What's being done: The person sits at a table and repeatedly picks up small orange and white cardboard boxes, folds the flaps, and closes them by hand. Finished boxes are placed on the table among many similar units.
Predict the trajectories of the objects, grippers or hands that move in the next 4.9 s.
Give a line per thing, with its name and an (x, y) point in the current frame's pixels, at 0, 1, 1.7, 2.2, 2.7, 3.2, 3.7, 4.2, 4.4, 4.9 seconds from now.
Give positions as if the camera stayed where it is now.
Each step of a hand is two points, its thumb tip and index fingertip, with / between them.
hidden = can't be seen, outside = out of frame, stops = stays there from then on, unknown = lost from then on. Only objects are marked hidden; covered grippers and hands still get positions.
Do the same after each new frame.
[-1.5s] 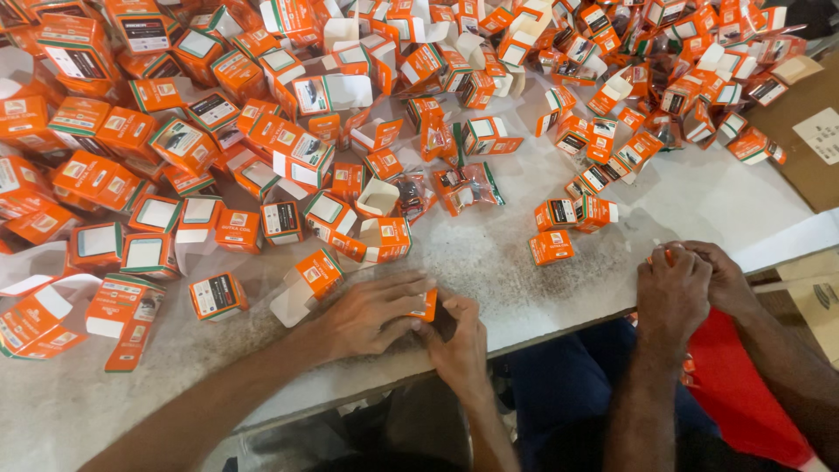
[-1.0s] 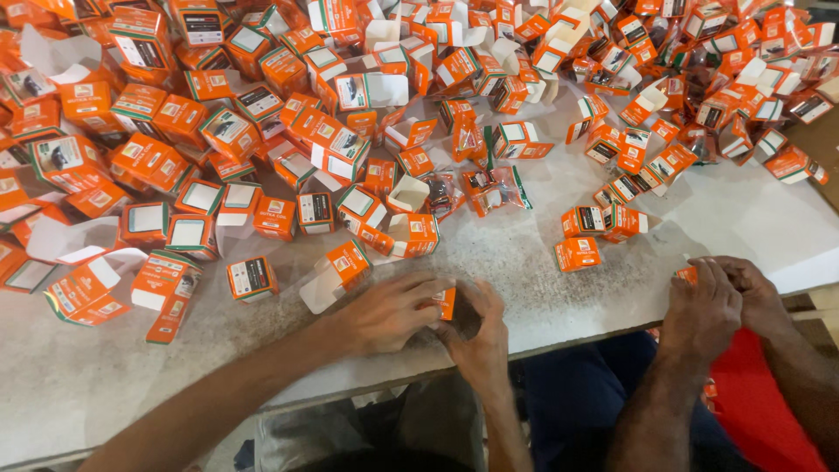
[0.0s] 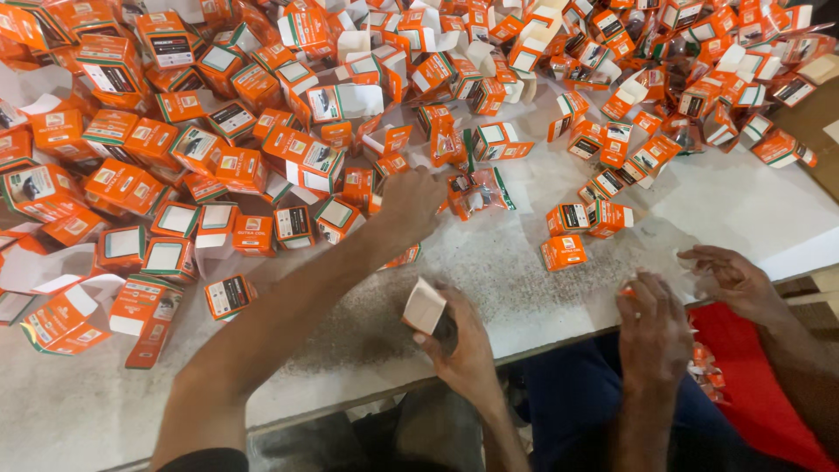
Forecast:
plastic packet with dark part: (424, 234) (431, 323) (422, 321) (418, 316) (419, 317) (424, 309) hidden hidden hidden hidden
left hand: (435, 212)/(437, 188) (418, 339)/(430, 310) (423, 308)/(422, 287) (423, 344)/(413, 277) (393, 329)/(424, 302) (417, 307)/(408, 267) (404, 309)/(419, 291) (409, 305)/(424, 287) (411, 337)/(423, 309) (397, 344)/(411, 327)

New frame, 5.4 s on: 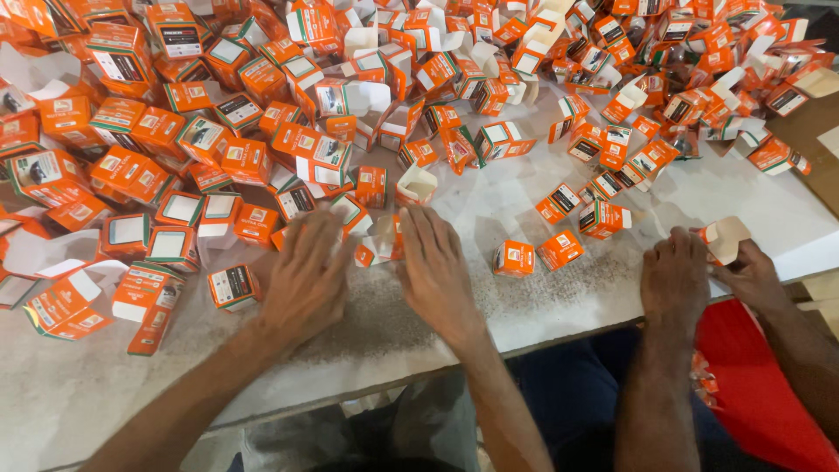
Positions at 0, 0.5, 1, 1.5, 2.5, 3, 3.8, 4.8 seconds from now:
small orange and white box: (362, 273) (296, 234) stops
small orange and white box: (397, 240) (456, 273) (451, 273) (441, 286) (435, 285) (434, 285) (430, 296) (438, 302)
plastic packet with dark part: (459, 148) (459, 148) (474, 139) (443, 299) (431, 287) hidden hidden hidden
left hand: (341, 273)/(353, 238) (429, 222)/(443, 199) (485, 158)/(492, 143) (421, 331)/(442, 320) (430, 293)/(433, 266) (428, 286)/(426, 274) (432, 292)/(428, 283) (411, 326)/(423, 313)
right hand: (397, 263)/(407, 210) (434, 300)/(481, 261) (441, 304)/(465, 265) (434, 320)/(441, 286) (426, 322)/(445, 280) (428, 319)/(441, 281) (431, 321)/(437, 292) (428, 320)/(454, 287)

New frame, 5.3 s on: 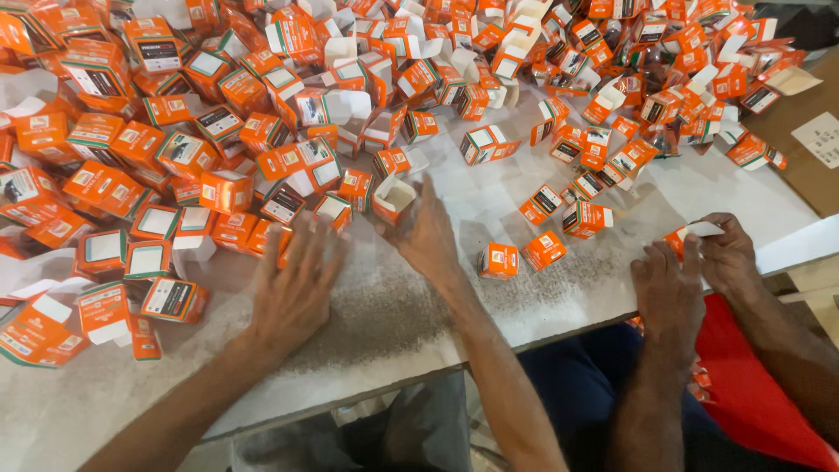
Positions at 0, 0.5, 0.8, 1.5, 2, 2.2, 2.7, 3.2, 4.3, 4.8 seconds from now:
small orange and white box: (392, 199) (436, 248) (436, 274) (435, 271) (434, 269) (435, 265) (410, 294) (406, 303) (396, 295) (391, 297)
plastic packet with dark part: hidden hidden hidden hidden (488, 153) (451, 190) (374, 292) (391, 316) (393, 297) hidden
plastic packet with dark part: hidden hidden hidden hidden (500, 151) (468, 192) (449, 201) stops
orange box with open white flap: hidden hidden hidden hidden (330, 255) (330, 255) (330, 255) (324, 261) (284, 261) (284, 261)
small orange and white box: (235, 231) (208, 219) hidden hidden hidden hidden hidden hidden hidden hidden
orange box with black label: (174, 299) (156, 299) (164, 300) stops
left hand: (322, 270)/(337, 234) (304, 197)/(309, 156) (360, 189)/(371, 142) (578, 86)/(564, 53) (473, 159)/(476, 150) (433, 186)/(454, 168) (373, 258)/(367, 266) (397, 326)/(402, 307) (400, 295)/(398, 283) (369, 285)/(391, 288)
right hand: (376, 227)/(427, 171) (419, 268)/(453, 229) (418, 292)/(442, 253) (653, 239)/(659, 220) (429, 287)/(446, 251) (424, 284)/(447, 242) (397, 325)/(417, 282) (390, 327)/(401, 289) (389, 325)/(423, 281) (390, 324)/(397, 290)

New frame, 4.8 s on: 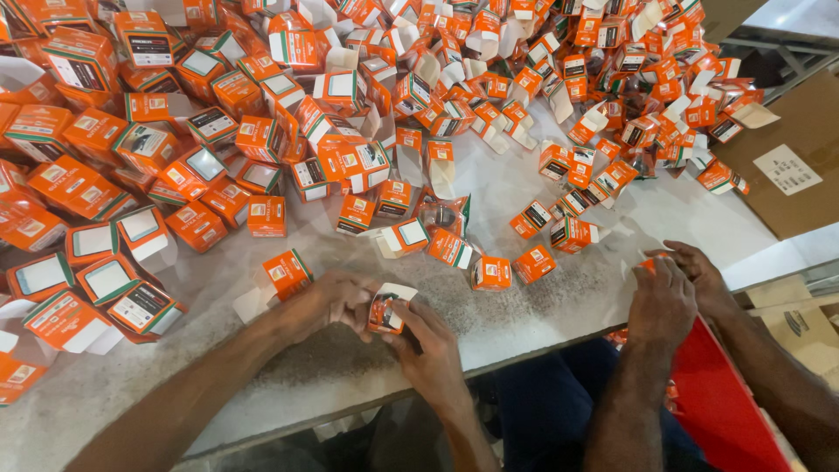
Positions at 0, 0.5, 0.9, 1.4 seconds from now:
small orange and white box: (389, 309) (393, 319) (404, 323) (325, 261)
left hand: (368, 296)/(389, 300) (387, 338)/(403, 309) (383, 340)/(388, 323) (311, 298)/(318, 275)
right hand: (387, 337)/(395, 302) (385, 337)/(406, 316) (387, 338)/(421, 315) (376, 346)/(421, 286)

